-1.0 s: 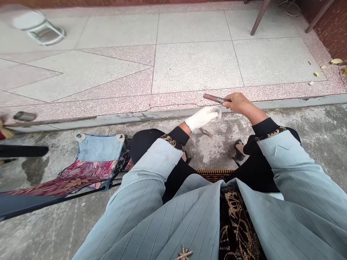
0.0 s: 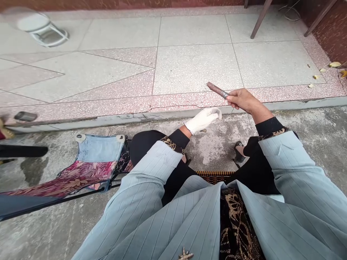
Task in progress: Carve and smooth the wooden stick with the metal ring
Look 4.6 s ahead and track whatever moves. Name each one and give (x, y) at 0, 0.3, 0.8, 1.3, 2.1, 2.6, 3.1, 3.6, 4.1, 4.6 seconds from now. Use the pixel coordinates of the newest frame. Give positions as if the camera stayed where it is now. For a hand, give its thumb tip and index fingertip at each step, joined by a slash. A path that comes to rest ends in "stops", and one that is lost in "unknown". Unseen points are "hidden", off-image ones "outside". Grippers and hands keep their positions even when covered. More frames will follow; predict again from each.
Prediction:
straight wooden stick with metal ring: (228, 97) (228, 107) (230, 100) (226, 103) (228, 98) (237, 121) (228, 100) (233, 120) (231, 93) (233, 110)
bent wooden stick with metal band: hidden hidden hidden hidden (212, 136) (202, 141) (202, 145) (203, 145) (208, 146) (209, 149)
right hand: (223, 99)/(228, 103) (224, 111)/(225, 111) (227, 106)/(229, 110) (223, 109)/(225, 110) (226, 101)/(228, 104) (229, 127)/(231, 128) (225, 103)/(228, 107) (227, 124)/(229, 126) (227, 95)/(229, 100) (227, 114)/(229, 116)

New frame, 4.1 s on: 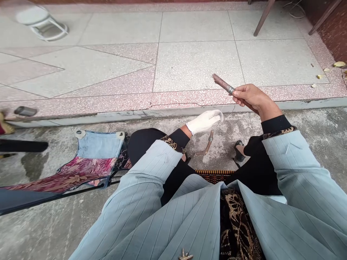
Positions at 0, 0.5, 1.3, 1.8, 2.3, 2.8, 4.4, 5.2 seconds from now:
straight wooden stick with metal ring: (233, 92) (234, 109) (233, 98) (233, 124) (234, 94) (236, 111) (225, 114) (230, 112)
bent wooden stick with metal band: (209, 144) (210, 148) (207, 147) (205, 145) (210, 147) (211, 141) hidden (200, 131)
right hand: (229, 93)/(231, 99) (228, 113)/(230, 114) (227, 100)/(231, 103) (228, 130)/(230, 131) (228, 94)/(232, 99) (227, 116)/(229, 116) (223, 119)/(218, 118) (226, 117)/(223, 120)

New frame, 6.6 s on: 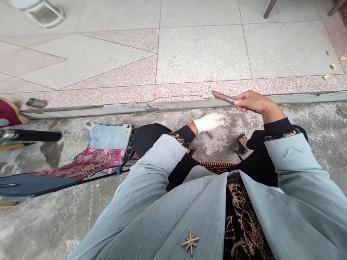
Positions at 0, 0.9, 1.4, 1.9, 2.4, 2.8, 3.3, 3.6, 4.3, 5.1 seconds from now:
straight wooden stick with metal ring: (234, 101) (229, 115) (233, 103) (233, 101) (233, 98) (238, 111) (238, 89) (236, 92) (237, 121) (240, 113)
bent wooden stick with metal band: (209, 134) (215, 128) (213, 129) (214, 133) (215, 137) (215, 136) (216, 141) (214, 139) (214, 142) (205, 141)
left hand: (224, 122)/(224, 126) (220, 113)/(222, 113) (221, 117)/(219, 120) (219, 119)/(220, 121) (222, 119)/(222, 121) (219, 121)/(217, 122) (223, 114)/(223, 117) (222, 119)/(221, 122) (216, 116)/(217, 116) (226, 120)/(217, 125)
right hand: (231, 103)/(239, 109) (227, 116)/(232, 122) (227, 102)/(231, 110) unknown

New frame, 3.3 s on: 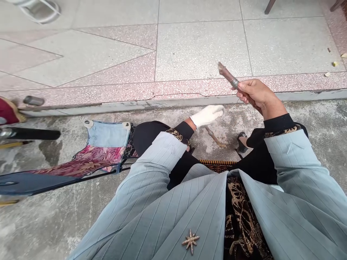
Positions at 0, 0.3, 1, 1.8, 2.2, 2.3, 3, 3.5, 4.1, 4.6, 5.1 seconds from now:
straight wooden stick with metal ring: (237, 86) (235, 89) (237, 118) (240, 111) (231, 119) (231, 122) (231, 100) (243, 109) (235, 97) (240, 116) (230, 111)
bent wooden stick with metal band: (215, 139) (214, 137) (214, 140) (204, 139) (204, 138) (202, 139) (205, 139) (206, 139) (210, 131) (211, 130) (212, 129)
left hand: (223, 111)/(223, 114) (222, 117)/(221, 119) (216, 114)/(216, 114) (225, 118)/(216, 123) (220, 103)/(212, 114) (224, 105)/(215, 117) (228, 109)/(219, 119) (227, 108)/(218, 119) (228, 109)/(223, 123) (226, 118)/(219, 121) (226, 106)/(219, 116)
right hand: (234, 84)/(234, 94) (230, 87)/(235, 95) (229, 125)/(233, 126) (228, 115)/(233, 117) (227, 122)/(234, 125) (228, 125)/(232, 127) (225, 101)/(228, 104) (231, 114)/(235, 113) (232, 100)/(232, 106) (231, 123)/(237, 124) (228, 112)/(234, 117)

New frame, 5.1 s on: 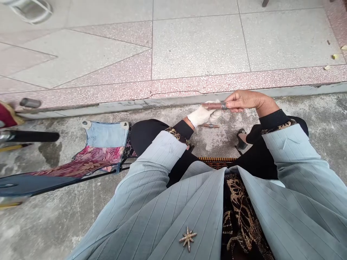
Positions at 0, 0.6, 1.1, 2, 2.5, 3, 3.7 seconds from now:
straight wooden stick with metal ring: (228, 106) (239, 107) (237, 82) (234, 110) (224, 85) (227, 91) (229, 96)
bent wooden stick with metal band: (209, 126) (213, 126) (213, 125) (218, 125) (220, 128) (226, 135) (214, 143)
left hand: (223, 101)/(217, 113) (222, 114)/(215, 118) (223, 102)/(217, 114) (217, 99)/(211, 108) (217, 104)/(212, 110) (221, 120)/(212, 124) (223, 117)/(215, 121)
right hand: (225, 108)/(232, 112) (226, 115)/(233, 115) (235, 75)/(232, 89) (230, 114)/(231, 115) (217, 80)/(221, 91) unknown

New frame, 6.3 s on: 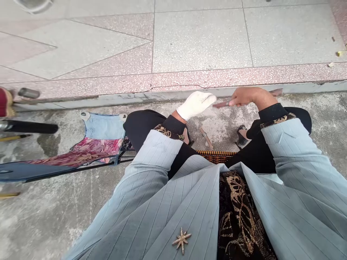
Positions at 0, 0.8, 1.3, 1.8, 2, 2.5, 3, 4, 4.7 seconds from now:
straight wooden stick with metal ring: (241, 100) (235, 96) (231, 92) (230, 102) (238, 119) (227, 102) (240, 114) (239, 114) (234, 88)
left hand: (219, 98)/(210, 108) (222, 108)/(215, 113) (219, 99)/(214, 111) (222, 119)/(217, 122) (219, 119)/(214, 122) (220, 112)/(214, 121) (219, 121)/(214, 122) (218, 113)/(214, 119) (223, 117)/(218, 123)
right hand: (223, 99)/(231, 99) (224, 98)/(234, 100) (228, 90)/(229, 98) (222, 102)/(228, 107) (226, 126)/(235, 125) (224, 100)/(224, 106) (226, 120)/(230, 121) (225, 121)/(231, 121) (227, 88)/(232, 94)

